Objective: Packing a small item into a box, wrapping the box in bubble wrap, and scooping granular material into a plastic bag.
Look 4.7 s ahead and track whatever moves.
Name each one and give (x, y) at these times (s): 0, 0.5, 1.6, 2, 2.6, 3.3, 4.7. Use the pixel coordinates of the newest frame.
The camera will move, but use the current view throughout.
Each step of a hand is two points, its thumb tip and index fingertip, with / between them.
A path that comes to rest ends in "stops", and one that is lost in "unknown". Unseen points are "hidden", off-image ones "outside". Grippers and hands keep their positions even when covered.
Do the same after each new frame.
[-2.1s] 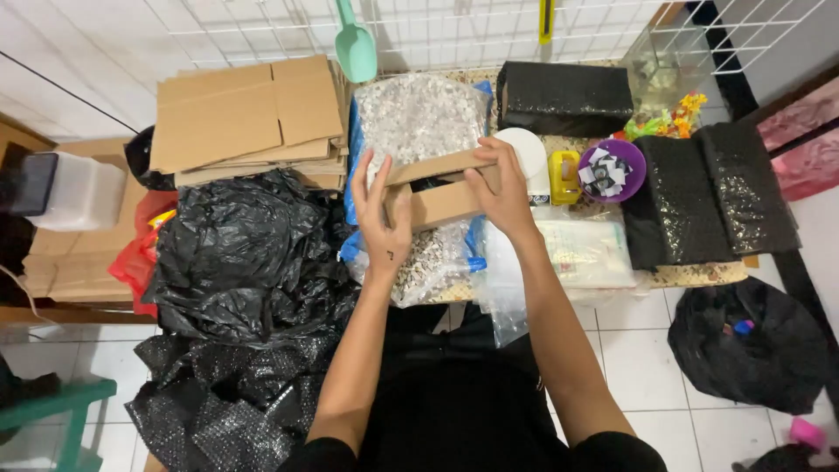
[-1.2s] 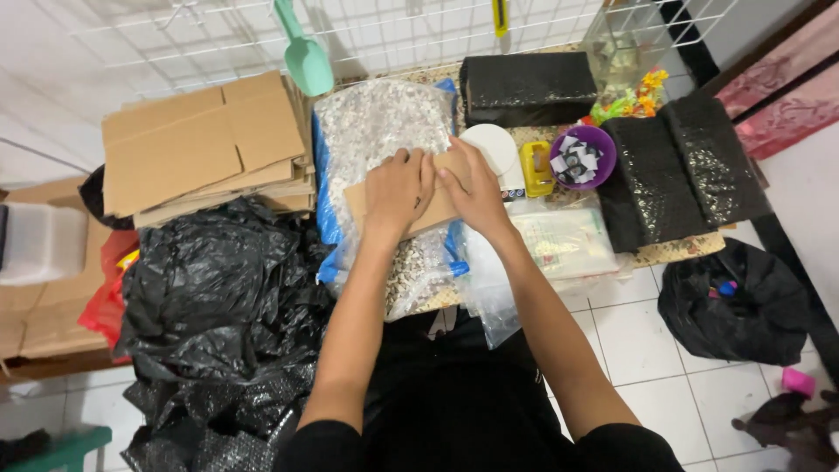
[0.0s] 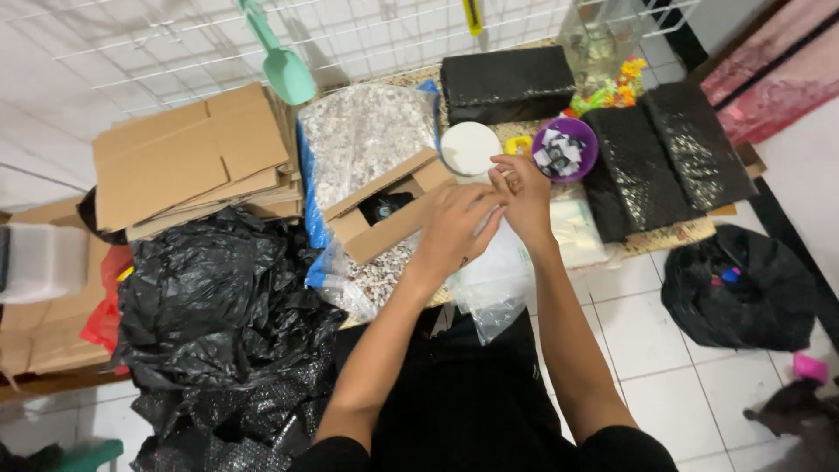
purple cup of labels: (565, 149) (565, 149) (565, 149) (565, 149) (581, 155) (574, 72) (562, 61)
yellow tape dispenser: (519, 147) (519, 147) (519, 147) (519, 147) (519, 147) (536, 167) (541, 169)
left hand: (500, 209)/(505, 198) (373, 210)/(390, 195) (395, 203)/(393, 201) (406, 199)/(398, 200) (502, 216)/(510, 206) (541, 190)/(533, 138) (546, 166)/(552, 153)
right hand: (491, 174)/(490, 163) (460, 221)/(459, 213) (443, 185)/(450, 150) (443, 185)/(447, 152) (555, 195)/(567, 173) (568, 101)/(566, 99) (543, 177)/(547, 178)

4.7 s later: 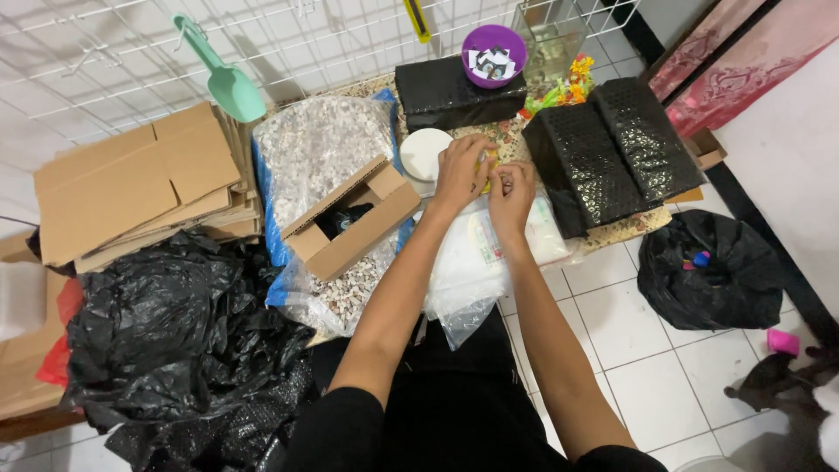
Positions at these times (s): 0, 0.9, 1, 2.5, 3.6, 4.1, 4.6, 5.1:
yellow tape dispenser: (488, 165) (486, 165) (486, 165) (486, 167) (483, 167) (484, 165) (477, 165) (471, 170)
left hand: (492, 161)/(496, 148) (488, 162)/(492, 150) (489, 163)/(492, 152) (490, 162)/(490, 150) (487, 164)/(488, 152) (485, 163)/(487, 151) (479, 166)/(482, 146) (473, 181)/(470, 178)
right hand: (490, 173)/(494, 173) (496, 173)/(501, 164) (497, 176)/(509, 160) (503, 190)/(506, 175) (495, 182)/(496, 174) (492, 188)/(500, 173) (502, 172)/(515, 160) (479, 181)/(497, 153)

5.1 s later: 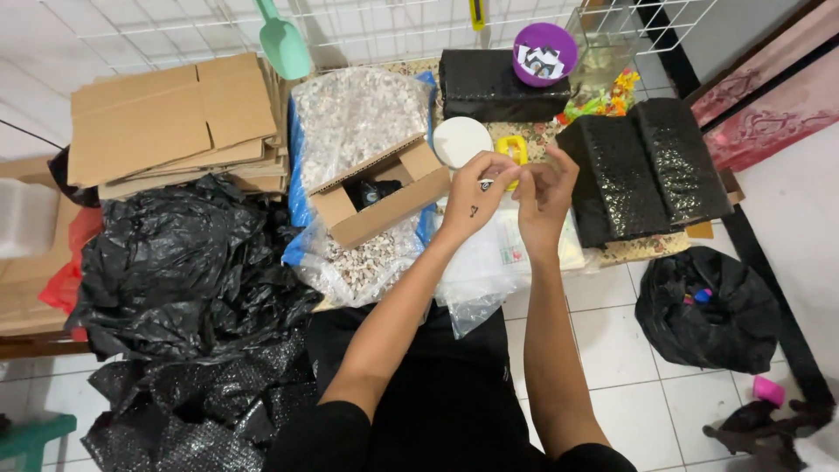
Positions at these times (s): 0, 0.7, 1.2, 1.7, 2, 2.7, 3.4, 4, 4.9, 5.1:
small cardboard box: (379, 191) (379, 191) (383, 186) (386, 182) (392, 182) (384, 180) (385, 178) (392, 179) stops
left hand: (520, 171)/(518, 168) (367, 205)/(371, 195) (323, 177)/(321, 151) (346, 183)/(347, 170) (361, 171)/(364, 160) (381, 154)/(379, 152) (376, 151)/(380, 153) (381, 170)/(382, 144) (376, 163)/(382, 146) (375, 161)/(382, 147)
right hand: (526, 173)/(550, 147) (448, 156)/(467, 136) (421, 164)/(441, 141) (421, 163)/(445, 118) (403, 164)/(432, 122) (391, 148)/(385, 155) (392, 146)/(390, 147) (390, 173)/(391, 170) (389, 181)/(387, 151) (390, 175)/(390, 149)

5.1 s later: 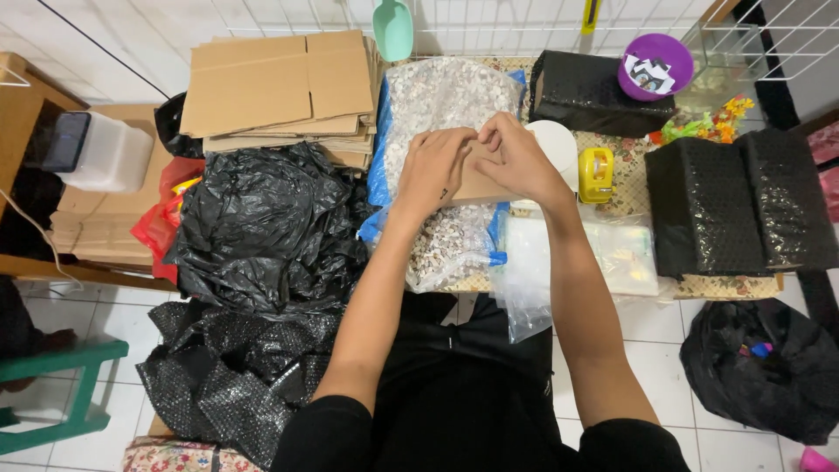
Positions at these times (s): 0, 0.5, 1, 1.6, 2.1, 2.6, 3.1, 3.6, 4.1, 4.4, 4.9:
small cardboard box: (472, 170) (470, 172) (473, 165) (484, 290) stops
black bubble wrap sheet: (220, 393) (220, 393) (220, 393) (220, 393) (220, 393) (220, 393) (241, 455) outside (223, 326) (447, 184) (553, 163)
black bubble wrap sheet: hidden hidden hidden hidden hidden hidden hidden hidden (282, 396) (280, 355) (291, 312)
left hand: (468, 148)/(478, 134) (467, 147)/(476, 135) (464, 139)/(464, 138) (383, 270)/(389, 259) (228, 468)/(233, 449) outside outside outside outside (384, 417)/(353, 386) (261, 387)/(259, 378)
right hand: (478, 164)/(483, 138) (475, 162)/(481, 137) (495, 158)/(488, 140) (415, 256)/(414, 247) (277, 448)/(270, 444) outside outside/(241, 469) outside/(204, 471) (294, 343)/(288, 323) (496, 211)/(488, 206) (599, 163)/(593, 147)

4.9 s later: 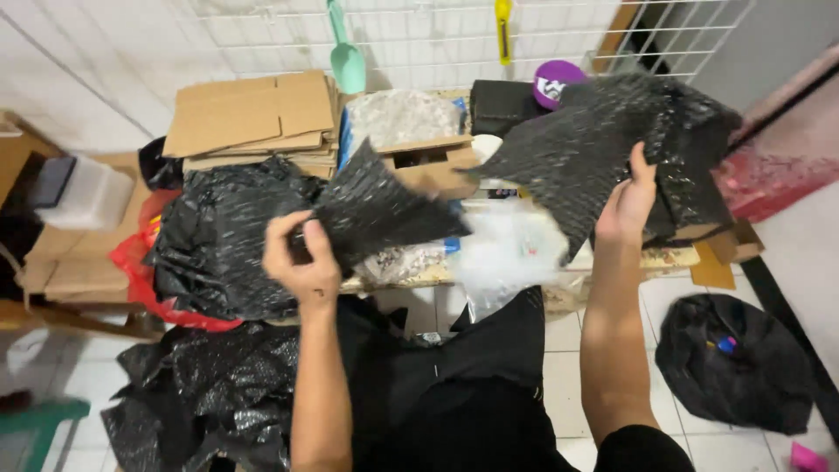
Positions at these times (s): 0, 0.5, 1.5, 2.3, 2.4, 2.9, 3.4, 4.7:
small cardboard box: (430, 168) (430, 168) (505, 145) (503, 117) (507, 112) (520, 129) (518, 135) (511, 134)
black bubble wrap sheet: (603, 151) (546, 159) (420, 208) (467, 216) (474, 216) (490, 235) stops
black bubble wrap sheet: (334, 223) (276, 250) stops
left hand: (312, 218)/(312, 213) (251, 173)/(235, 149) (378, 107)/(417, 74) (475, 135)/(486, 132) (481, 145)/(490, 137) (497, 157)/(504, 137) (501, 162)/(511, 140) (501, 152)/(506, 141)
right hand: (644, 143)/(643, 133) (594, 132)/(585, 120) (542, 157)/(565, 115) (551, 148)/(554, 158) (564, 142)/(567, 140) (562, 137)/(571, 146) (539, 138)/(558, 118) (521, 143)/(549, 125)

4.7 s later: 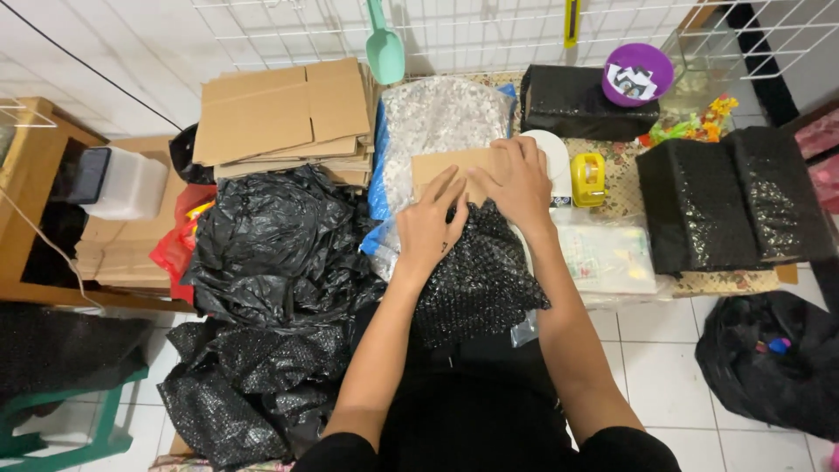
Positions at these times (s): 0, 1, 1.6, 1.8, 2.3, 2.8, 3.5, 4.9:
small cardboard box: (465, 176) (528, 162) (609, 145) (583, 139) (539, 138) (579, 131) (492, 136) (474, 141)
black bubble wrap sheet: (478, 275) (467, 263) (459, 159) (464, 182) (475, 198) (456, 128) (469, 192) (467, 194)
left hand: (461, 194)/(461, 180) (463, 213)/(454, 210) (423, 112)/(392, 76) (447, 175)/(435, 150) (437, 157)/(437, 147) (427, 130)/(412, 110) (420, 188)/(415, 152) (467, 66)/(472, 49)
right hand: (474, 173)/(494, 148) (554, 152)/(586, 131) (657, 167)/(677, 157) (637, 154)/(655, 149) (603, 153)/(598, 143) (643, 153)/(638, 148) (546, 127)/(554, 120) (459, 172)/(475, 121)

